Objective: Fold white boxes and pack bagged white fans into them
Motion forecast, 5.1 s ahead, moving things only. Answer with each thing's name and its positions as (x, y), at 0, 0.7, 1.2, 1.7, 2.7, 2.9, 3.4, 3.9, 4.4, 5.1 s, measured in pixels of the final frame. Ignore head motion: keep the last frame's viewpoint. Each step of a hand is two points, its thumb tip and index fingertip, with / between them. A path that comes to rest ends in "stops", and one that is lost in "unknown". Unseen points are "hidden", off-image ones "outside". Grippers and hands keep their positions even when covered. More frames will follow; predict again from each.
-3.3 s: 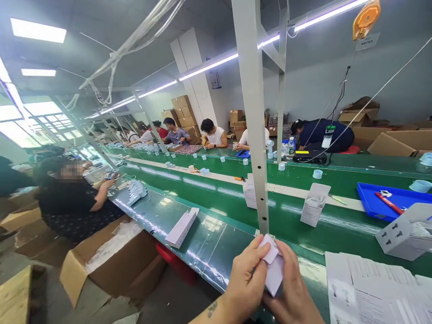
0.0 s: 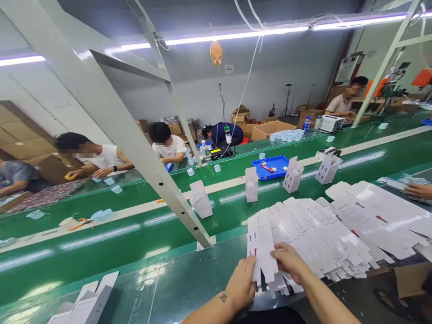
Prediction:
white printed carton: (261, 250) (222, 273) (201, 315) (192, 323) (177, 310) (175, 309) (184, 309) outside outside outside
left hand: (253, 291)/(257, 261) (186, 281)/(207, 280) outside/(175, 281) outside/(169, 315) outside/(157, 321) outside/(145, 321) outside/(170, 323) outside outside outside
right hand: (272, 249)/(272, 248) (227, 302)/(221, 238) outside/(196, 264) outside/(190, 273) outside/(179, 277) (189, 288)/(183, 267) (180, 314)/(187, 320) outside/(165, 310) outside/(156, 292) outside

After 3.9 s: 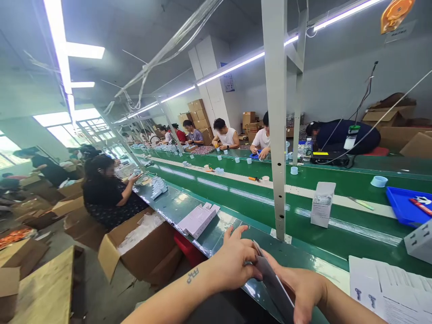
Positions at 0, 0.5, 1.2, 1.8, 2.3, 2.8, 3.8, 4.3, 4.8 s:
white printed carton: (275, 286) (269, 271) (255, 248) (256, 247) (255, 267) (252, 267) (216, 241) (221, 234) (198, 222)
left hand: (260, 282)/(266, 279) (246, 274)/(258, 252) (240, 237)/(243, 231) (252, 250)/(253, 237) (259, 260)/(252, 240) (251, 260)/(248, 239) (208, 226)/(211, 213) (213, 237)/(215, 238) (210, 229)/(211, 224)
right hand: outside/(251, 245) (305, 307)/(254, 229) (258, 274)/(249, 249) (251, 269)/(257, 231) (253, 289)/(252, 240) (252, 292)/(248, 241) (213, 258)/(217, 224) (222, 265)/(219, 245) unknown

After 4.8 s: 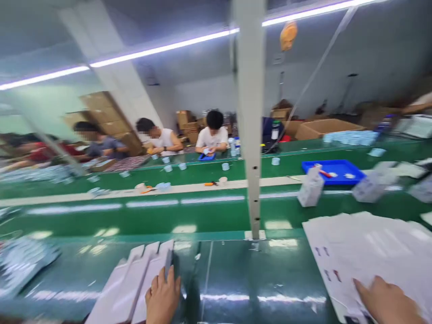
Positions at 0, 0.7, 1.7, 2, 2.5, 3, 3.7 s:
white printed carton: (154, 281) (163, 279) stops
white printed carton: (331, 268) (316, 262) (306, 271) (303, 272) (357, 308) outside (356, 323)
left hand: (178, 279)/(177, 269) (314, 314)/(309, 274) (289, 274)/(285, 271) (289, 274)/(285, 276) (310, 302)/(303, 306) outside outside

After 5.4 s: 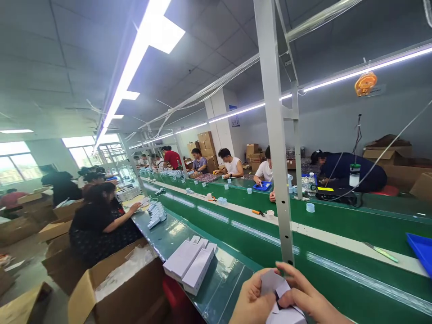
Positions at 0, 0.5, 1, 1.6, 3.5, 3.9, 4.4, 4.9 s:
white printed carton: (280, 299) (278, 315) outside outside (223, 262) stops
left hand: (278, 294)/(278, 274) (275, 311)/(270, 279) outside/(253, 296) (248, 319)/(234, 295) (182, 249)/(181, 248) outside outside outside
right hand: (289, 315)/(274, 285) outside/(278, 289) outside/(264, 293) outside/(250, 291) (226, 290)/(222, 287) outside outside outside

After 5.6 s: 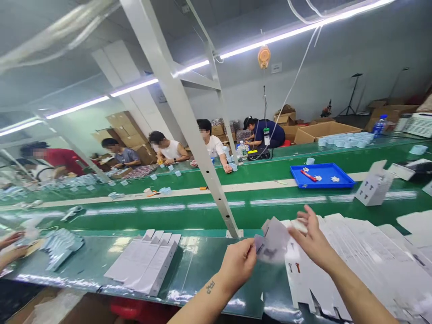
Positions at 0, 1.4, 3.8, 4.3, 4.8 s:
white printed carton: (275, 241) (221, 280) hidden hidden hidden
left hand: (255, 248)/(261, 253) (204, 251)/(206, 268) unknown
right hand: (284, 227)/(298, 210) outside/(225, 243) unknown

